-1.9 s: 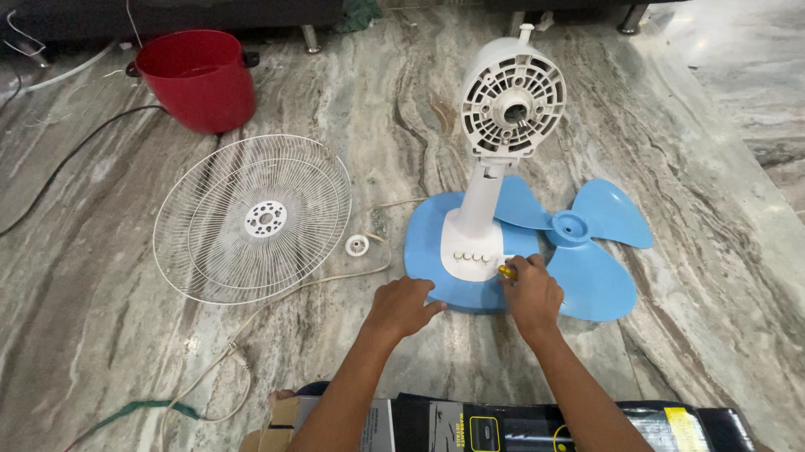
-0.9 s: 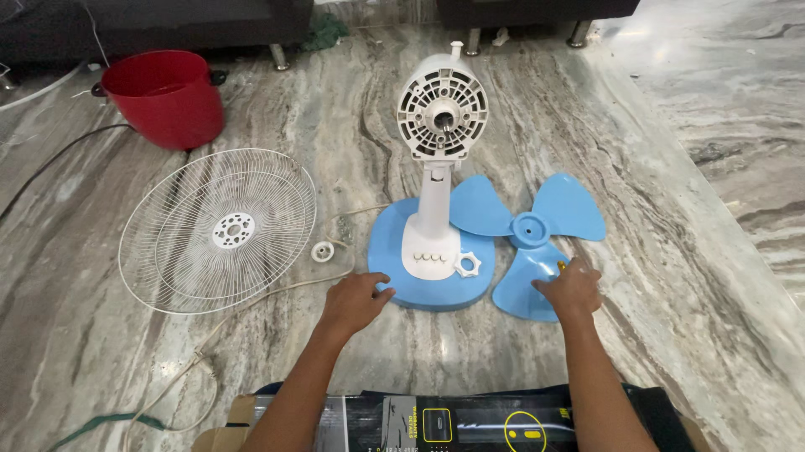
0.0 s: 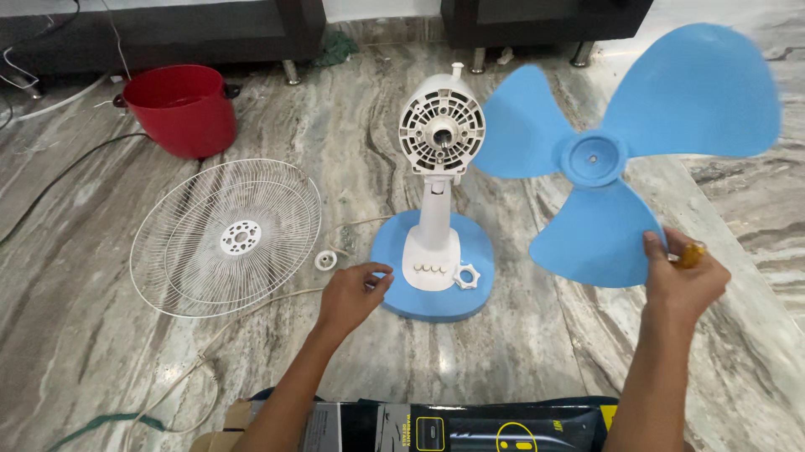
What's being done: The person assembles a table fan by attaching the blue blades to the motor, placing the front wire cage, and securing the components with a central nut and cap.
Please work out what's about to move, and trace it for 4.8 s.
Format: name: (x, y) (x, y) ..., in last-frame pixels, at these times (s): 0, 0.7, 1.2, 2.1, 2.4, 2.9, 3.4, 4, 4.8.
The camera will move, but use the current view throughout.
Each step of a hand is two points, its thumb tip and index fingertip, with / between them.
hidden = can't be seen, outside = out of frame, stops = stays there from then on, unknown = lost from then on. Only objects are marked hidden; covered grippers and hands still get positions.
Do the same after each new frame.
blue three-blade fan propeller: (592, 158) (574, 112) (449, 143) (458, 152) (456, 150) (455, 145) (456, 145) (453, 147) (530, 141)
yellow-handled screwdriver: (687, 256) (699, 237) (591, 233) (600, 232) (594, 231) (574, 232) (575, 231) (567, 235) (644, 237)
left hand: (392, 278)/(390, 268) (458, 200)/(444, 163) (432, 162)/(428, 150) (441, 169)/(438, 162) (437, 168)/(437, 159) (441, 173)/(421, 209) (443, 174)/(444, 177) (437, 175)/(436, 162) (472, 199)/(469, 173)
right hand: (648, 236)/(666, 228) (640, 209)/(650, 201) (532, 218)/(541, 207) (538, 222)/(544, 215) (536, 221)/(541, 213) (528, 207)/(537, 198) (526, 211)/(532, 203) (518, 218)/(525, 208) (584, 242)/(602, 244)

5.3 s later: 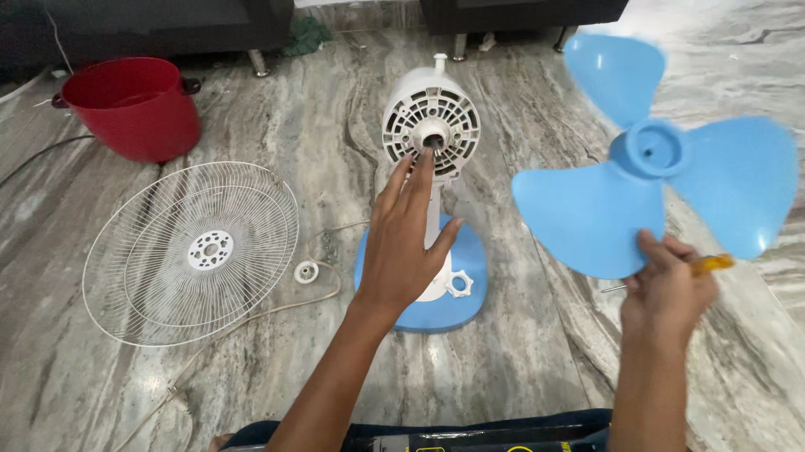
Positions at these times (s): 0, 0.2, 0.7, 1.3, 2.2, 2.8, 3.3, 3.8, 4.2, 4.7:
blue three-blade fan propeller: (650, 151) (559, 210) (515, 244) (510, 244) stops
white wire fan cage: (210, 250) (210, 250) (210, 250) (199, 256) (181, 206) (228, 227) (386, 183) (410, 173) (419, 156) (421, 138)
yellow-handled screwdriver: (707, 265) (618, 275) (554, 298) (557, 286) (422, 301) (425, 335) (574, 284) (604, 270) (593, 268) (577, 253)
left hand: (461, 220)/(424, 152) (453, 228)/(425, 155) (385, 199)/(360, 159) (288, 292)/(275, 281) (122, 186)/(137, 167) (159, 198)/(146, 167) (271, 171)/(231, 124) (197, 161)/(219, 164) (208, 164)/(233, 158) (239, 185)/(216, 142)
right hand: (651, 243)/(673, 244) (576, 260)/(593, 261) (523, 288)/(530, 289) (532, 281)/(539, 281) (387, 309)/(392, 304) (388, 307)/(396, 277) (545, 247)/(531, 246) (576, 233)/(561, 233) (567, 233)/(551, 229) (555, 223)/(538, 214)

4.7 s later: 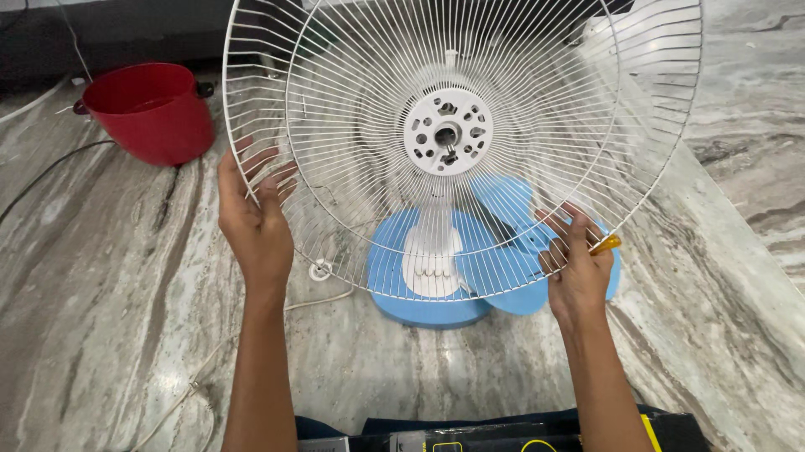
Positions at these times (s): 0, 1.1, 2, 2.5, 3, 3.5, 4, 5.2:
round white blade cap: (320, 270) (320, 270) (320, 270) (320, 270) (292, 255) (265, 240) (320, 159) (379, 258)
yellow-handled screwdriver: (605, 245) (598, 233) (635, 257) (472, 253) (459, 260) (466, 257) (501, 261) (467, 298)
left hand: (270, 181)/(249, 139) (274, 184)/(227, 140) (267, 175)/(246, 156) (305, 243)/(305, 237) (319, 278)/(313, 261) (271, 242)/(258, 237) (338, 167)/(319, 127) (377, 256)/(372, 254)
right hand: (582, 215)/(563, 207) (559, 210)/(561, 200) (609, 225)/(639, 229) (454, 249)/(456, 237) (439, 258)/(442, 246) (442, 254)/(446, 244) (473, 244)/(482, 239) (468, 304)/(469, 287)

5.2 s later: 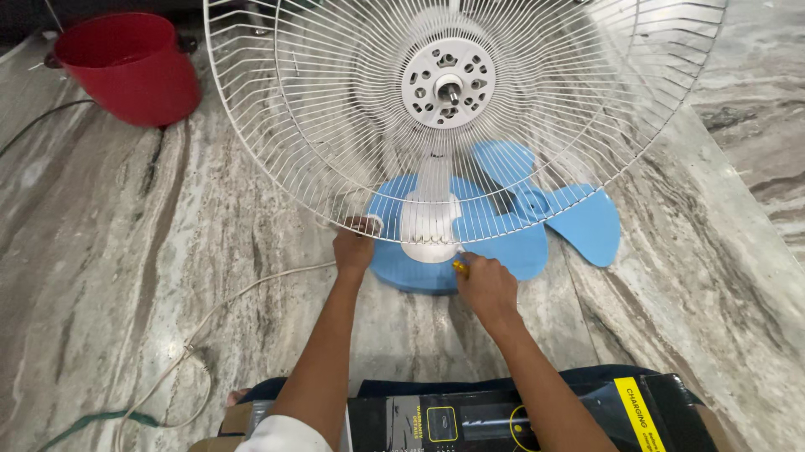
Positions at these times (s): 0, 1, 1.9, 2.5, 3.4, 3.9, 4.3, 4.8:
round white blade cap: (372, 225) (389, 229) (364, 212) (321, 211) stops
white star-shaped ring nut: (460, 252) hidden (480, 237) (421, 287) (431, 102) stops
yellow-handled screwdriver: (460, 267) (455, 271) (474, 263) (453, 281) (455, 144) stops
left hand: (371, 224)/(365, 223) (387, 229)/(385, 224) (396, 232)/(395, 227) (360, 214)/(367, 210) (426, 162)/(402, 93) (425, 173)/(406, 96) (424, 172)/(410, 99) (424, 176)/(415, 100)
right hand: (462, 273)/(463, 256) (458, 276)/(468, 241) (471, 266)/(490, 242) (424, 306)/(434, 294) (425, 122)/(442, 75) (428, 125)/(433, 79) (423, 124)/(438, 81) (421, 121)/(452, 79)

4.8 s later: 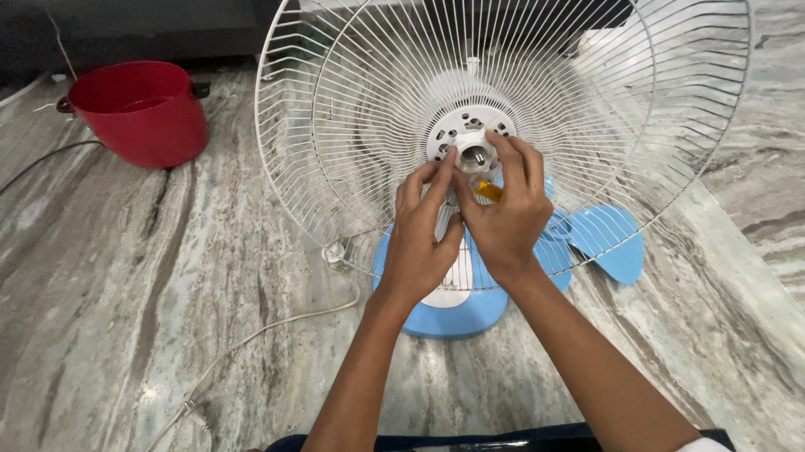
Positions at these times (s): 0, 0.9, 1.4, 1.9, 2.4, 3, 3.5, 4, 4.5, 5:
yellow-handled screwdriver: (489, 191) (496, 198) (519, 201) (498, 193) (485, 190) (505, 195) (504, 196) (512, 183) (501, 192) (502, 193)
left hand: (457, 222)/(453, 150) (453, 222)/(453, 151) (450, 218)/(450, 146) (444, 204)/(438, 145) (451, 194)/(446, 153) (463, 197)/(461, 134) (465, 202)/(465, 130) (452, 207)/(448, 129) (455, 206)/(467, 135) (453, 207)/(461, 138)
right hand: (456, 168)/(491, 132) (463, 170)/(491, 134) (486, 175)/(511, 122) (468, 168)/(498, 133) (479, 174)/(469, 123) (486, 173)/(488, 130) (467, 179)/(496, 149) (476, 166)/(495, 139) (469, 173)/(497, 146) (476, 171)/(498, 139)

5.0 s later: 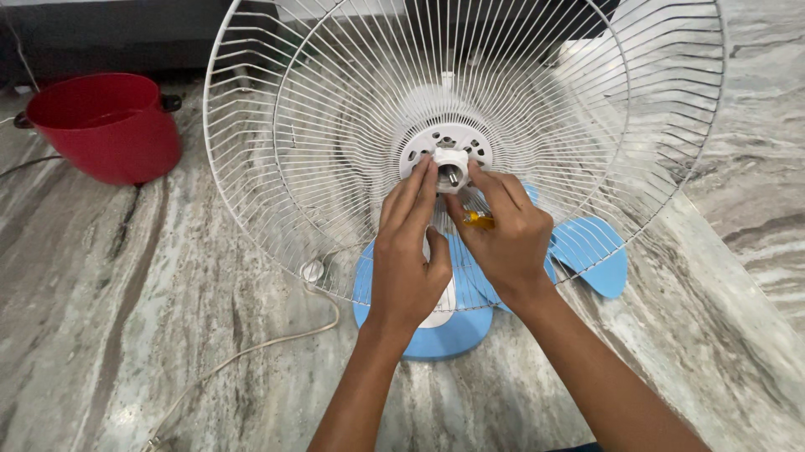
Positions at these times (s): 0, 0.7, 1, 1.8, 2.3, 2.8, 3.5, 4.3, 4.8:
yellow-handled screwdriver: (478, 218) (498, 226) (484, 224) (478, 212) (500, 217) (485, 203) (477, 215) (480, 212) (472, 222)
left hand: (427, 235)/(432, 163) (429, 238)/(431, 156) (427, 237)/(430, 159) (428, 234)/(425, 164) (432, 243)/(440, 164) (414, 237)/(408, 164) (423, 243)/(424, 163) stops
right hand: (451, 195)/(472, 162) (465, 200)/(486, 171) (458, 197)/(472, 163) (434, 195)/(467, 160) (461, 200)/(484, 160) (435, 191)/(474, 177) (439, 196)/(469, 153) (449, 196)/(468, 152) (439, 202)/(472, 168)

